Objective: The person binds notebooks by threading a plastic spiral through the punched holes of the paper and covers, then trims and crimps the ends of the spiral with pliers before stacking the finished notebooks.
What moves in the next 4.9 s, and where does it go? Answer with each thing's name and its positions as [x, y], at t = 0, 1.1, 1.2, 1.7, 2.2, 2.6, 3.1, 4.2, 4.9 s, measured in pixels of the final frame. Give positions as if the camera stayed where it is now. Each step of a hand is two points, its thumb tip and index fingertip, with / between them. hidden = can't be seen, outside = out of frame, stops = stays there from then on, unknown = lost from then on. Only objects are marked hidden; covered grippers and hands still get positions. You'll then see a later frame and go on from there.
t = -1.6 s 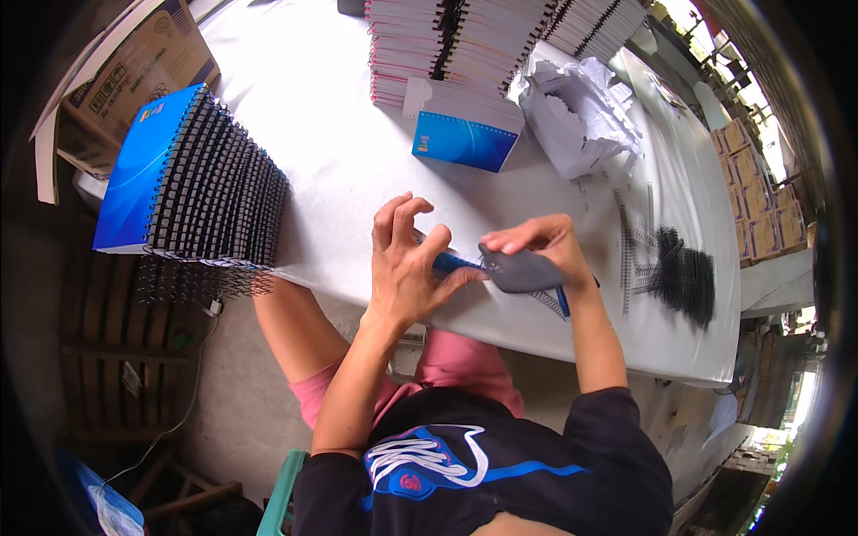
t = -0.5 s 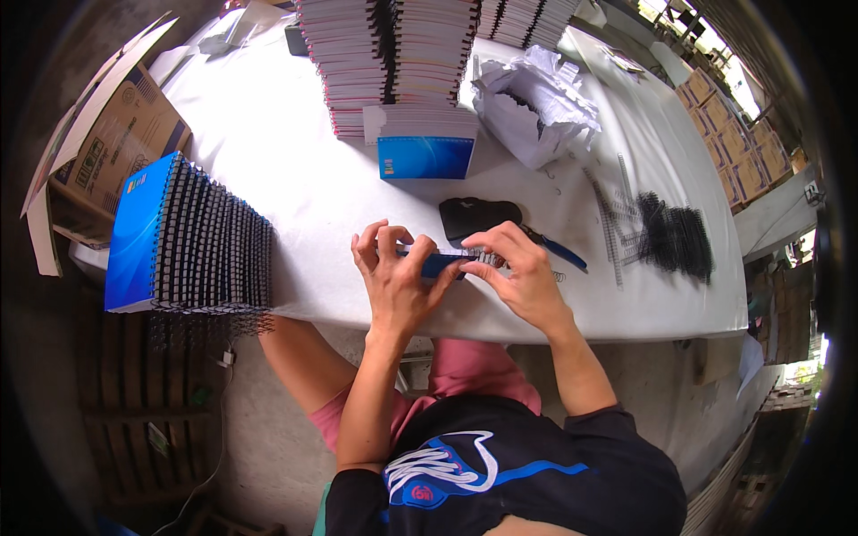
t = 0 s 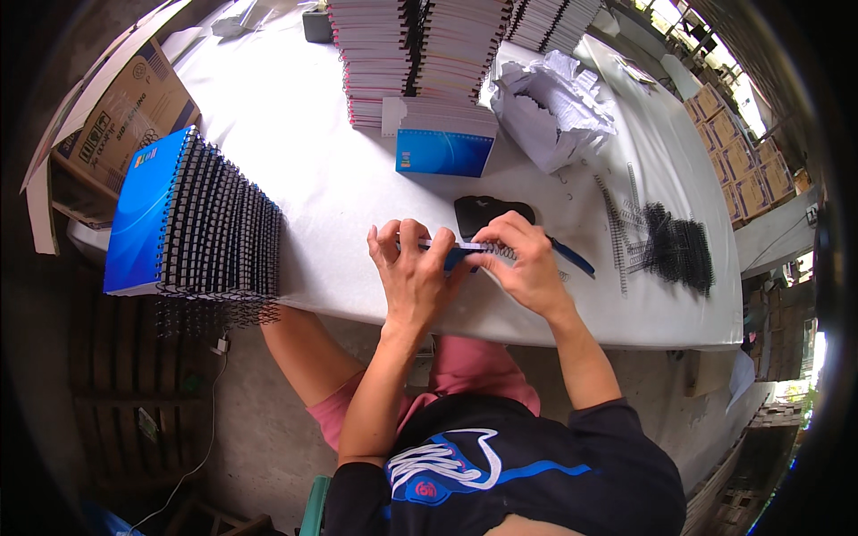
blue-covered punched notebook: [453, 255] [441, 245] [444, 241] [442, 246] [440, 244] [451, 267] [452, 276] [455, 280] [442, 286]
black plastic spiral coil: [507, 253] [526, 258] [535, 236] [532, 236] [531, 235] [547, 288] [531, 304] [515, 260] [507, 281]
black rubber pad: [492, 213] [492, 213] [492, 213] [492, 213] [492, 213] [492, 213] [544, 239] [480, 222] [480, 222]
blue-handled pliers: [563, 252] [562, 251] [607, 241] [517, 262] [538, 260] [564, 219] stops
left hand: [469, 258]/[446, 244] [485, 244]/[478, 234] [484, 242]/[476, 232] [478, 241]/[479, 222] [482, 245]/[470, 235] [477, 282]/[455, 259] [481, 291]/[447, 272] [484, 280]/[460, 283] [464, 296]/[468, 295]
right hand: [474, 257]/[482, 239] [561, 264]/[585, 233] [587, 252]/[609, 226] [506, 282]/[517, 238] [522, 254]/[546, 235] [550, 228]/[561, 206] [518, 271]/[497, 247] [496, 283]/[501, 246] [492, 292]/[492, 279]

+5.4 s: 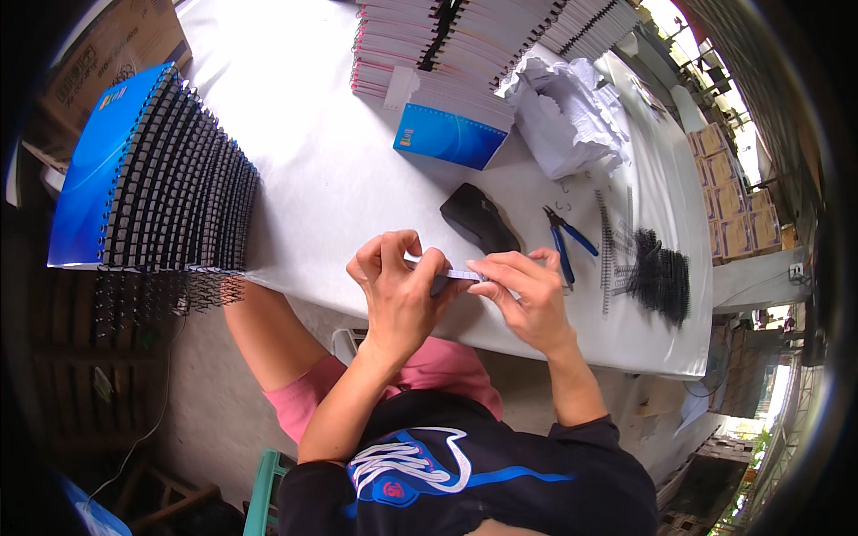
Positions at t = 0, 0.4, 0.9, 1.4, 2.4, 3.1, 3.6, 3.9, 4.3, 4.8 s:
blue-covered punched notebook: [440, 277] [437, 278] [429, 278] [434, 270] [450, 262] [440, 258] [436, 261] [432, 265] [437, 273] [442, 278]
black plastic spiral coil: [503, 279] [523, 301] [520, 313] [519, 307] [525, 295] [502, 261] [512, 262] [520, 283] [517, 300] [523, 318]
black rubber pad: [479, 220] [479, 218] [491, 276] [543, 287] [510, 233] [499, 191] [499, 191] [499, 191] [512, 173] [534, 173]
left hand: [458, 286]/[440, 275] [468, 297]/[429, 270] [469, 301]/[425, 274] [470, 295]/[432, 266] [472, 276]/[438, 252] [465, 266]/[432, 251] [461, 260]/[428, 245] [461, 278]/[423, 250] [469, 294]/[435, 262] [476, 304]/[437, 269]
right hand: [476, 293]/[475, 267] [492, 247]/[493, 211] [504, 284]/[485, 269] [514, 280]/[502, 272] [504, 247]/[503, 219] [471, 265]/[474, 250] [456, 268]/[472, 260] [472, 270]/[478, 268] [489, 214]/[526, 187] [517, 205]/[525, 181]

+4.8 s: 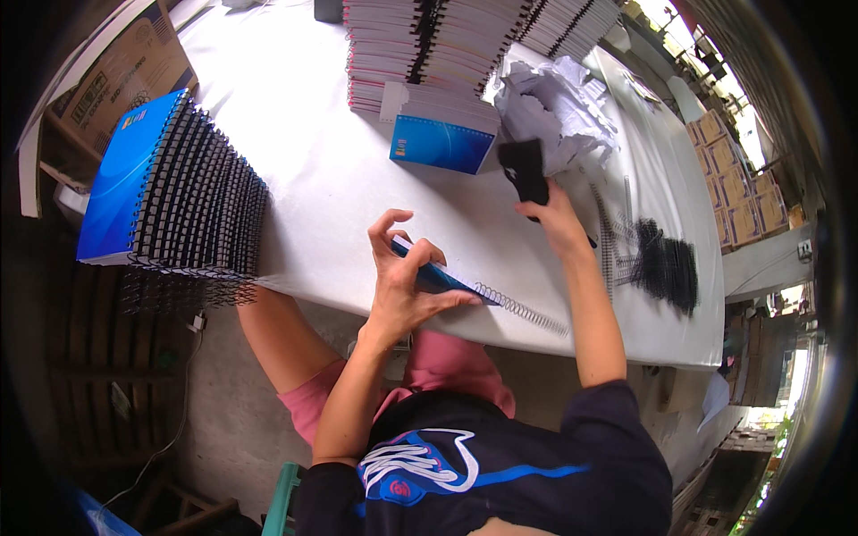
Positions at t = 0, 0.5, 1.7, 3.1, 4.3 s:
blue-covered punched notebook: [440, 276] [441, 277] [457, 270] [465, 256] [453, 282]
black plastic spiral coil: [520, 310] [518, 313] [509, 292] [500, 237] [504, 289]
black rubber pad: [524, 172] [562, 270] [499, 253] [480, 189] [480, 189]
blue-handled pliers: [583, 237] [583, 237] [583, 237] [546, 281] [552, 230]
left hand: [474, 299]/[434, 268] [474, 300]/[435, 266] [472, 279]/[435, 241] [456, 256]/[442, 242] [467, 293]/[438, 259]
right hand: [511, 204]/[518, 181] [518, 285]/[504, 274] [479, 256]/[469, 242] [534, 289]/[547, 233] [550, 235]/[560, 210]

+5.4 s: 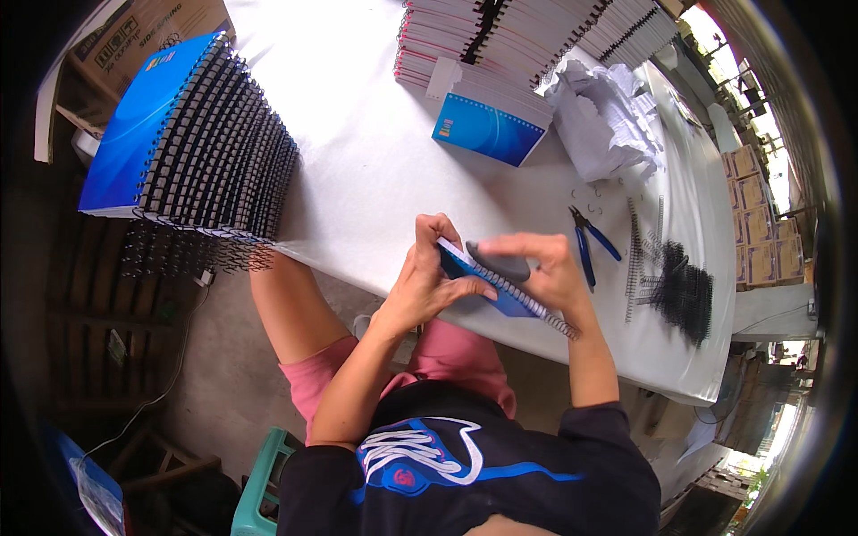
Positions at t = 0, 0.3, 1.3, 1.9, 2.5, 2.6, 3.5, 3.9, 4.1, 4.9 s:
blue-covered punched notebook: [483, 281] [486, 282] [494, 278] [467, 226] [464, 230] [463, 229] [459, 227] [459, 219] [444, 208] [444, 223]
black plastic spiral coil: [520, 295] [511, 289] [509, 273] [481, 215] [476, 212] [475, 211] [468, 196] [466, 186] [449, 183] [451, 208]
black rubber pad: [500, 263] [502, 252] [501, 186] stops
blue-handled pliers: [589, 237] [589, 237] [582, 239] [527, 265] [488, 269] [486, 267] [527, 297] [580, 281] [572, 270] [483, 278]
left hand: [495, 290]/[447, 235] [498, 290]/[446, 235] [478, 265]/[464, 248] [454, 238]/[442, 218] [439, 233]/[359, 189] [438, 234]/[352, 190] [414, 215]/[341, 182] [400, 210]/[387, 192] [394, 224]/[384, 222] [421, 231]/[408, 228]
right hand: [507, 270]/[494, 255] [504, 258]/[491, 243] [569, 256]/[596, 222] [511, 296]/[520, 250] [474, 304]/[483, 253] [470, 303]/[478, 250] [509, 318]/[516, 264] [566, 292]/[587, 263] [552, 290]/[575, 247] [480, 308]/[491, 248]

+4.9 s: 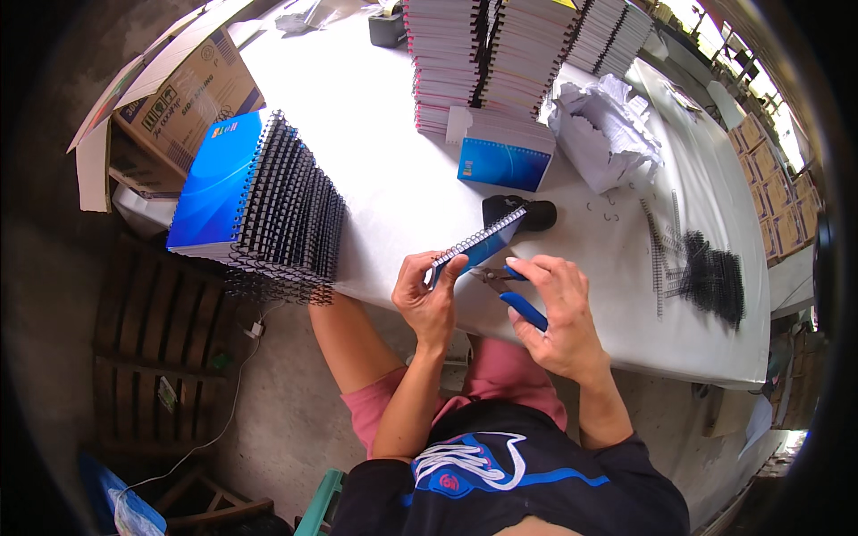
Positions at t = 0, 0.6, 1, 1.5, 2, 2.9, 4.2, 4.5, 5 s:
blue-covered punched notebook: [476, 249] [484, 235] [483, 239] [474, 244] [472, 241] [488, 255] [227, 176] [210, 176] [210, 176]
black plastic spiral coil: [480, 236] [492, 230] [488, 236] [477, 234] [473, 238] [487, 223] [276, 170] [246, 172] [246, 172]
blue-handled pliers: [513, 288] [505, 293] [497, 284] [608, 220] [491, 296] [617, 274] stops
left hand: [458, 259]/[446, 258] [468, 270]/[465, 255] [468, 265]/[459, 253] [464, 264]/[443, 252] [457, 270]/[449, 259] [411, 275]/[414, 256] [195, 238]/[177, 209] [179, 379]/[143, 346] [498, 174]/[519, 151]
right hand: [516, 317]/[516, 262] [499, 319]/[505, 274] [495, 301]/[512, 265] [587, 230]/[605, 196] [495, 319]/[499, 266] [573, 273]/[599, 223] [257, 104]/[259, 98] [394, 112]/[393, 71] [646, 257]/[655, 242]

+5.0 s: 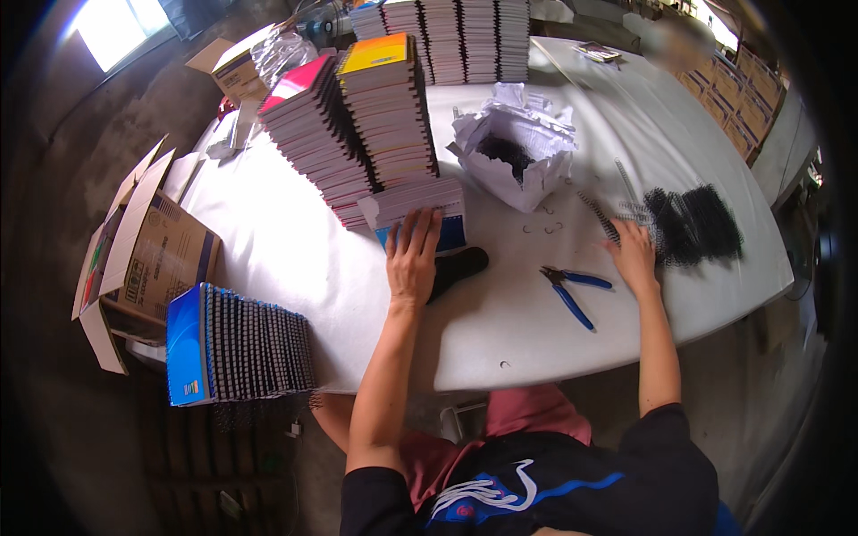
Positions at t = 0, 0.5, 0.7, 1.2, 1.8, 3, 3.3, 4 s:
blue-covered punched notebook: [426, 234] [431, 236] [431, 240] [432, 244] [427, 245] [430, 242] [426, 242] [426, 300]
black plastic spiral coil: [599, 217] [596, 216] [603, 208] [599, 198] [521, 314] [454, 214] [452, 220] [494, 293]
left hand: [426, 238]/[434, 210] [428, 243]/[433, 221] [430, 252]/[437, 228] [434, 247]/[423, 207] [434, 251]/[427, 218] [421, 263]/[427, 232] [417, 254]/[415, 232] [409, 301]/[428, 275]
right hand: [611, 241]/[615, 221] [602, 219]/[605, 204] [612, 211]/[609, 194] [611, 198]/[597, 170] [519, 337]/[512, 319] [447, 232]/[453, 217] [443, 239]/[433, 225] [464, 323]/[434, 283]

